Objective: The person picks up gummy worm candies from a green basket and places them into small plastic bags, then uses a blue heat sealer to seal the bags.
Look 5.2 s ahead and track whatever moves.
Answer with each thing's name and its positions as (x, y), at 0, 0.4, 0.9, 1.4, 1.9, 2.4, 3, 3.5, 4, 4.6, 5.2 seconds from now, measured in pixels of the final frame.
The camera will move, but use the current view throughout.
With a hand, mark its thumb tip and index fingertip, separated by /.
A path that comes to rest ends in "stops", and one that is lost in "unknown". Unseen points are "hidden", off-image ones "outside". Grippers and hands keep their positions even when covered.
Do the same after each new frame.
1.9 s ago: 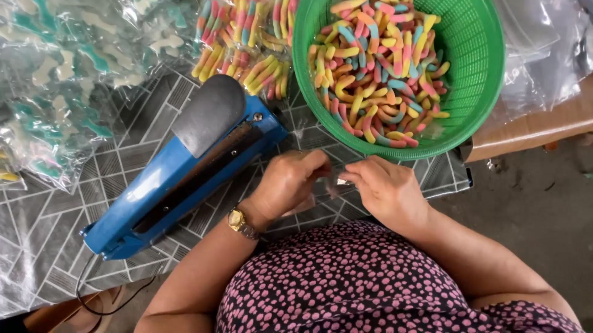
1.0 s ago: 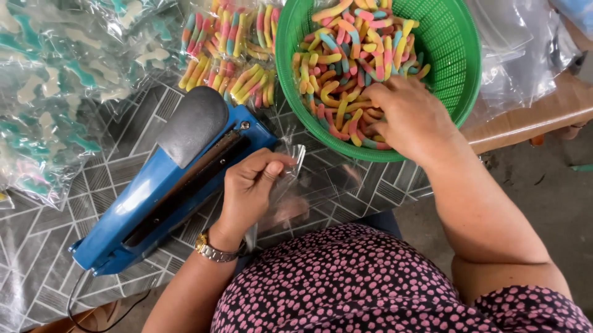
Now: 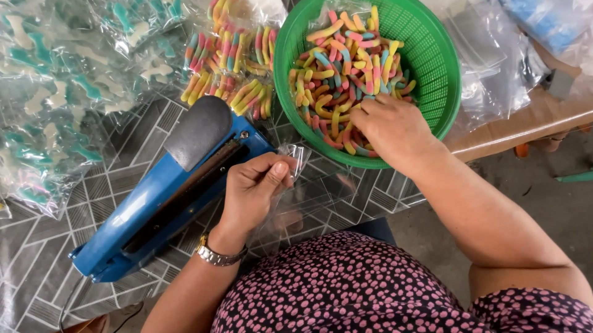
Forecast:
small bunch of gummy worms: hidden hidden hidden (343, 107) (316, 133) (313, 142) (286, 158) (278, 163) (278, 179) (285, 192) (291, 198)
left hand: (287, 161)/(298, 166) (284, 166)/(296, 169) (277, 172)/(290, 169) (285, 159)/(296, 172) (290, 165)/(303, 163) (284, 164)/(289, 146) (295, 165)/(287, 147) (292, 171)/(274, 139) (303, 185)/(266, 133) (302, 203)/(299, 180) (302, 208)/(305, 195)
right hand: (363, 124)/(363, 124) (367, 130)/(373, 120) (361, 128)/(349, 115) (361, 101)/(350, 80) (330, 115)/(320, 103) (326, 125)/(312, 120) (291, 149)/(276, 136) (279, 157)/(279, 156) (274, 175)/(285, 171) (277, 173)/(292, 175) (273, 173)/(279, 190)

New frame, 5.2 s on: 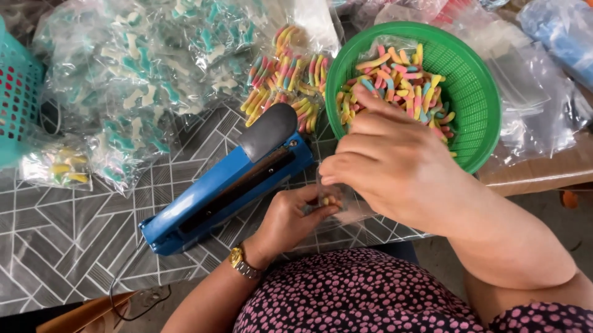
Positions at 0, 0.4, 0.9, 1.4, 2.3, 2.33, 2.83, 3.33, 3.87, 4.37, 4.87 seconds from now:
small clear plastic bag: (329, 190) (335, 153) (333, 163) (341, 149) (323, 148) (323, 148) (327, 140) (325, 154) (288, 182) (309, 186) (302, 181)
small bunch of gummy worms: (329, 199) (328, 190) (329, 192) (325, 196) (321, 182) (321, 182) (319, 186) (321, 200) (278, 213) (288, 223) (282, 220)
left hand: (338, 209)/(342, 198) (340, 204)/(331, 199) (342, 211)/(330, 190) (334, 223)/(329, 210) (327, 213)/(319, 188) (325, 207)/(319, 185) (325, 189)/(320, 185) (331, 212)/(321, 190) (292, 224)/(291, 214) (301, 233)/(303, 225) (295, 230)/(297, 221)
right hand: (328, 162)/(331, 177) (319, 180)/(323, 177) (328, 165)/(324, 174) (324, 174)/(325, 169) (329, 198)/(329, 180) (327, 200)/(328, 178) (322, 202)/(333, 195) (319, 198)/(323, 188) (507, 153)/(511, 139) (439, 132)/(452, 116) (454, 130)/(460, 119)

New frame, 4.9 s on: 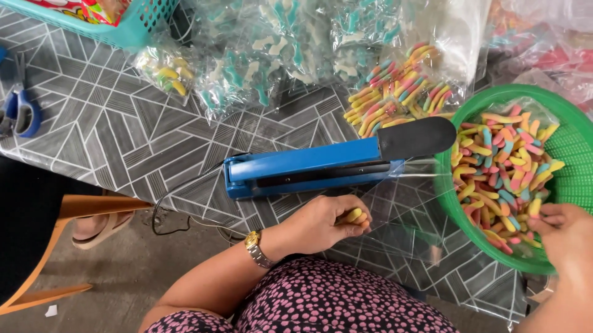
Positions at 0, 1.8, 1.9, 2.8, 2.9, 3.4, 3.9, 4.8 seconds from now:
small clear plastic bag: (394, 191) (403, 200) (402, 198) (402, 208) (405, 206) (435, 193) (399, 207) (328, 179)
small bunch of gummy worms: (354, 217) (369, 229) (369, 228) (390, 231) (391, 229) (398, 221) (387, 227) (326, 189)
left hand: (362, 232)/(368, 225) (379, 242)/(385, 232) (380, 241)/(386, 232) (386, 256)/(387, 238) (384, 260)/(388, 222) (386, 245)/(385, 211) (387, 247)/(383, 235) (336, 197)/(336, 210)

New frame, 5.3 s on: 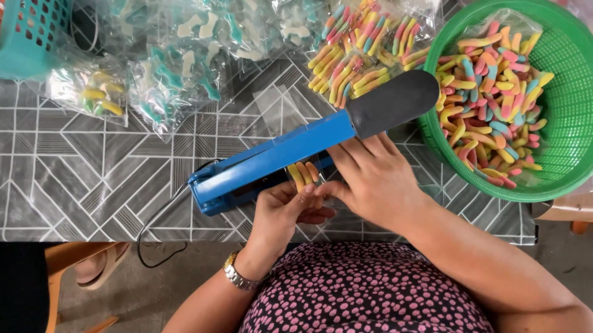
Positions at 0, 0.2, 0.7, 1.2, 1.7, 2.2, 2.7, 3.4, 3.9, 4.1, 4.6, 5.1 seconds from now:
left hand: (313, 183)/(318, 197) (313, 186)/(327, 193) (311, 186)/(322, 191) (310, 186)/(322, 186) (311, 185)/(322, 190) (316, 190)/(327, 193) (317, 188)/(330, 189) (318, 189)/(330, 189) (321, 189)/(331, 192) (320, 189)/(333, 188) stops
right hand: (312, 195)/(321, 149) (345, 222)/(342, 206) (311, 84)/(333, 43) (317, 84)/(333, 52) (319, 87)/(330, 60) (314, 90)/(321, 73) (315, 92)/(317, 75) (316, 93)/(318, 77) (316, 96)/(319, 88) (315, 96)/(320, 88) stops

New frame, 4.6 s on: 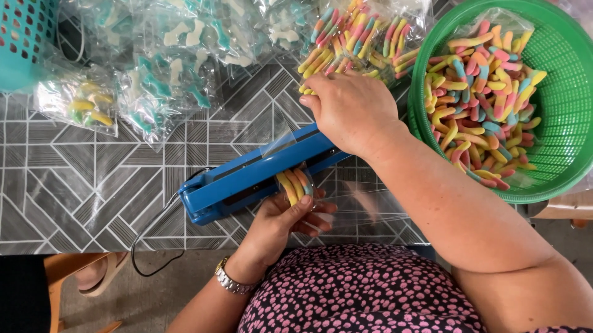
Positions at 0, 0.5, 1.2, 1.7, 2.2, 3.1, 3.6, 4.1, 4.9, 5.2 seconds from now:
small clear plastic bag: (288, 166) (289, 165) (294, 176) (293, 179) (293, 180) stops
left hand: (310, 196)/(325, 193) (311, 195)/(326, 192) (308, 200)/(318, 197) (307, 200)/(316, 204) (306, 195)/(313, 210) (307, 198)/(313, 212) (308, 199)/(313, 215) (303, 192)/(311, 203) stops
right hand: (307, 97)/(313, 90) (307, 98)/(314, 91) (309, 93)/(318, 82) (430, 134)/(451, 98) (321, 172)/(305, 166) (337, 167)/(319, 158) (292, 186)/(283, 179) (326, 170)/(306, 162) (361, 127)/(347, 107) (314, 72)/(342, 52)

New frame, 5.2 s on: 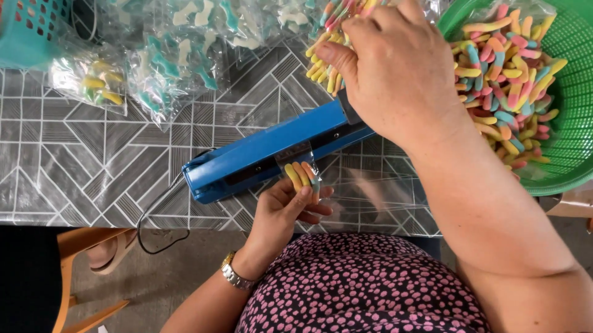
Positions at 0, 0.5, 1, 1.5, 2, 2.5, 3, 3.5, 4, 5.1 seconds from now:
left hand: (308, 187)/(318, 184) (309, 187)/(320, 186) (311, 189)/(318, 181) (306, 184)/(317, 174) (307, 182)/(318, 180) (309, 176)/(317, 173) (315, 169)/(320, 177) (316, 172)/(318, 176) (307, 189)/(315, 171) (305, 191)/(308, 169)
right hand: (321, 48)/(351, 29) (335, 64)/(346, 56) (331, 74)/(343, 64) (330, 72)/(339, 69) (328, 74)/(342, 74) (327, 76)/(340, 74) (328, 76)/(339, 74) (327, 72)/(340, 70) (403, 73)/(390, 47) (296, 176)/(280, 162)

